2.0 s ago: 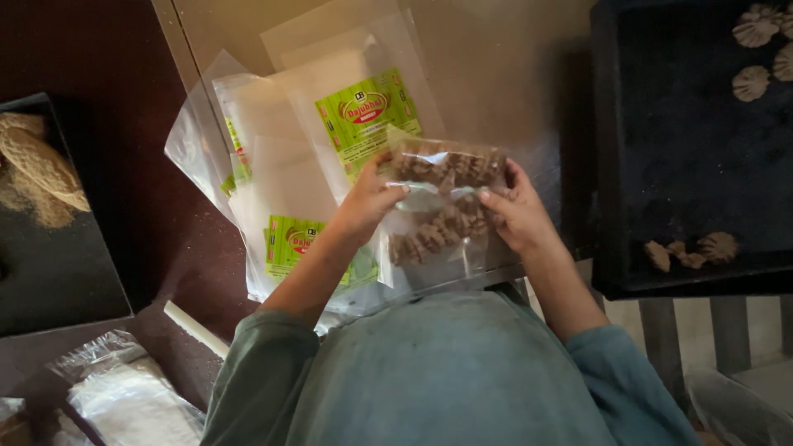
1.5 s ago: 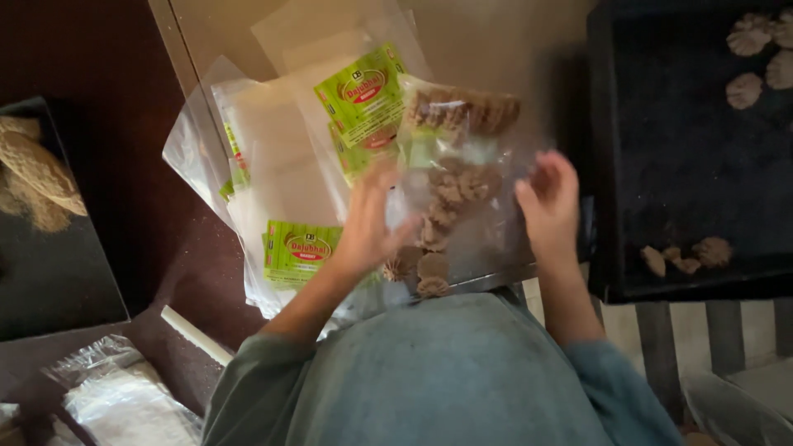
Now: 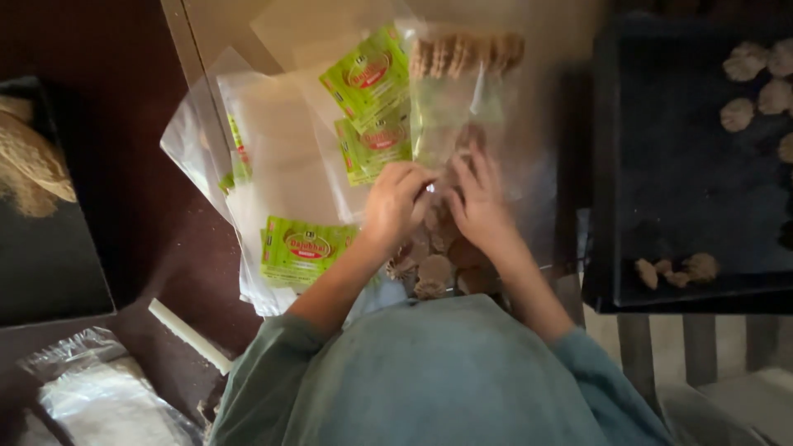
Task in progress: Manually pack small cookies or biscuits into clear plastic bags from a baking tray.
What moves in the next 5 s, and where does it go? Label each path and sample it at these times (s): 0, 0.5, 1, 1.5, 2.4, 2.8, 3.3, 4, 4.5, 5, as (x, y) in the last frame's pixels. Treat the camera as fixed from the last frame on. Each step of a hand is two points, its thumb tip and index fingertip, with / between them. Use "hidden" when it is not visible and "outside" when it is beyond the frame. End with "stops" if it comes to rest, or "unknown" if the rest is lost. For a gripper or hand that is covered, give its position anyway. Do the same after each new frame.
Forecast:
broken cookie pieces: hidden hidden hidden hidden hidden hidden (447, 233) (555, 231) (657, 230) (657, 230)
left hand: (431, 192)/(434, 175) (434, 177)/(430, 149) (422, 234)/(426, 221) (430, 241)/(449, 211) (447, 252)/(460, 214) (444, 238)/(457, 220) (443, 239)/(454, 220) (638, 272)/(674, 255) (438, 201)/(450, 172) (447, 210)/(448, 183)
right hand: (451, 193)/(454, 161) (491, 241)/(488, 232) (463, 266)/(470, 241) (530, 213)/(539, 206) (483, 230)/(490, 210) (469, 238)/(471, 219) (536, 241)/(545, 222) (695, 295)/(707, 287) (473, 222)/(476, 202) (480, 232)/(487, 214)

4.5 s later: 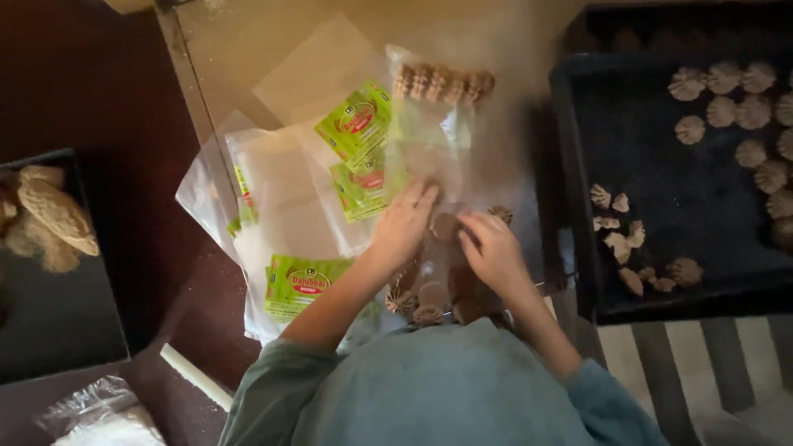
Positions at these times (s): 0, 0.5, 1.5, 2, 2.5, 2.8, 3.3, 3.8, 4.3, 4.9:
stack of ridged brown cookies: hidden (428, 215) (423, 233) (443, 242) (435, 237) (437, 237) (420, 234) (420, 232) (431, 245) (446, 267)
chipped ridged brown cookie: (492, 270) (492, 270) (492, 270) (492, 264) (492, 259) (527, 241) (624, 275) stops
left hand: (426, 218)/(435, 190) (436, 226)/(435, 201) (438, 238)/(432, 226) (446, 238)/(450, 227) (448, 240)/(442, 229) (448, 241)/(442, 229) (434, 239)/(429, 225) (429, 235)/(422, 220) (445, 248)/(439, 236) (452, 271)/(457, 253)
right hand: (460, 236)/(461, 217) (469, 246)/(474, 229) (491, 228)/(504, 202) (447, 268)/(457, 248) (494, 276)/(503, 248) (517, 261)/(531, 241) (637, 284)/(646, 283) (471, 290)/(473, 272) (474, 268)/(473, 258) (456, 289)/(470, 254)

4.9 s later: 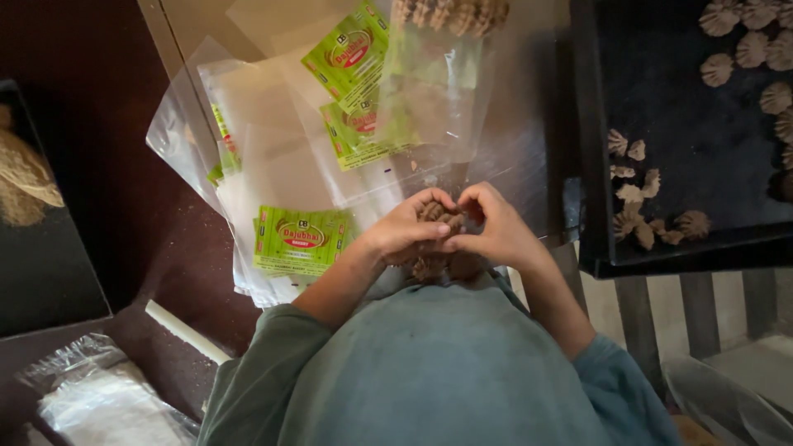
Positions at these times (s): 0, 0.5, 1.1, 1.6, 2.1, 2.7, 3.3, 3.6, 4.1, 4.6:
stack of ridged brown cookies: (437, 221) (433, 212) (440, 217) (438, 227) (412, 213) (411, 210) (427, 206) (431, 204) (445, 198) (455, 193)
left hand: (444, 224)/(448, 205) (440, 220)/(439, 197) (442, 226)/(442, 198) (436, 231)/(443, 206) (414, 222)/(414, 195) (413, 218)/(411, 193) (428, 213)/(422, 188) (433, 209)/(424, 190) (419, 204)/(429, 188) (400, 199)/(401, 175)
right hand: (449, 242)/(463, 205) (462, 281)/(458, 246) (448, 239)/(464, 215) (464, 234)/(464, 214) (441, 268)/(440, 237) (434, 274)/(429, 246) (437, 235)/(459, 203) (423, 243)/(460, 193) (424, 228)/(472, 177) (435, 218)/(475, 167)

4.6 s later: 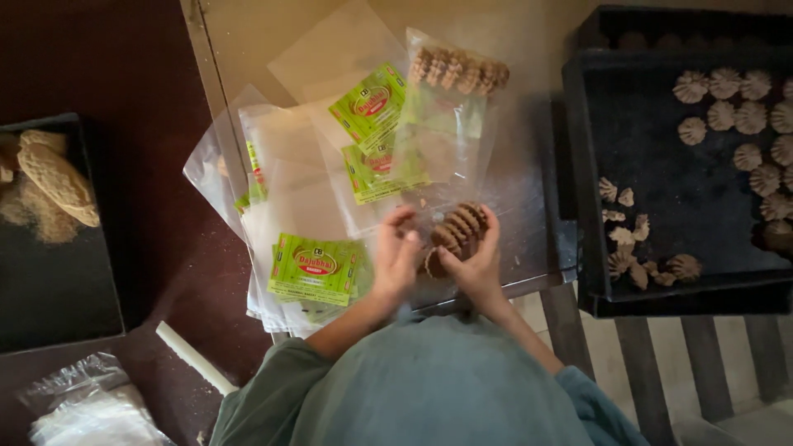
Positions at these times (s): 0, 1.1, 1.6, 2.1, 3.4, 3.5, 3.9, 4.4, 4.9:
clear plastic bag with cookies: (447, 116) (457, 165) (469, 188) (469, 189) (474, 177) (472, 176) (460, 179) (451, 188) (447, 188)
stack of ridged brown cookies: (460, 229) (461, 201) (448, 200) (444, 192) hidden hidden hidden hidden hidden
left hand: (409, 231)/(411, 209) (471, 257)/(473, 250) (419, 208)/(435, 153) (418, 207)/(437, 151) (434, 225)/(466, 175) (437, 239)/(464, 176) (433, 228)/(467, 179) (441, 214)/(468, 177) (440, 214)/(467, 176)
right hand: (440, 251)/(478, 207) (449, 217)/(481, 174) (432, 227)/(454, 173) (428, 216)/(468, 173) (445, 222)/(461, 180) (459, 222)/(468, 191) (462, 294)/(471, 286) (445, 279)/(450, 260) (414, 280)/(407, 252)

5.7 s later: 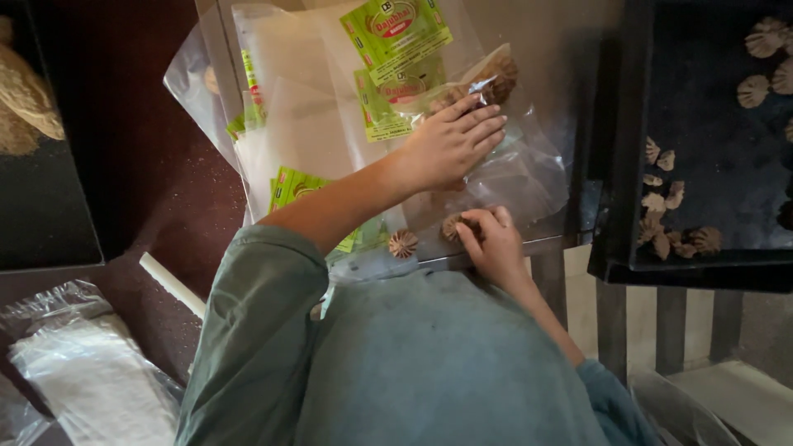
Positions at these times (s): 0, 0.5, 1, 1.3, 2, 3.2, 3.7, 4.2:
round ridged brown cookie: (403, 244) (405, 238) (453, 228) (452, 226) (452, 225) (487, 196) (490, 169) (488, 159)
round ridged brown cookie: (455, 230) (461, 223) (453, 236) (453, 233) (451, 233) (497, 204) (495, 184) (494, 167)
round ridged brown cookie: (455, 225) (461, 220) (454, 232) (453, 230) (451, 228) (497, 199) (495, 180) (493, 163)
right hand: (459, 229)/(465, 217) (420, 263)/(397, 245) (456, 249)/(454, 230) (451, 247)/(454, 227) (445, 239)/(457, 209) (486, 197)/(511, 170) (496, 176)/(504, 155) (485, 176)/(503, 149)

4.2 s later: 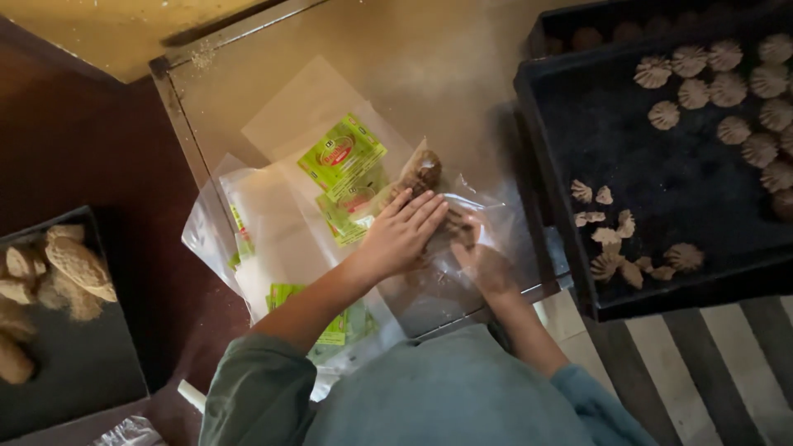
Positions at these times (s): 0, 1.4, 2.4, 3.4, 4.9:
clear plastic bag with cookies: (444, 216) (440, 219) (440, 219) (436, 226) (426, 241)
left hand: (423, 259)/(444, 202) (428, 225)/(408, 161) (430, 224)/(410, 159) (439, 190)/(429, 160) (424, 199)/(419, 169)
right hand: (455, 243)/(463, 217) (441, 215)/(444, 193) (442, 221)/(444, 193) (454, 237)/(454, 214) (733, 209)/(747, 186)

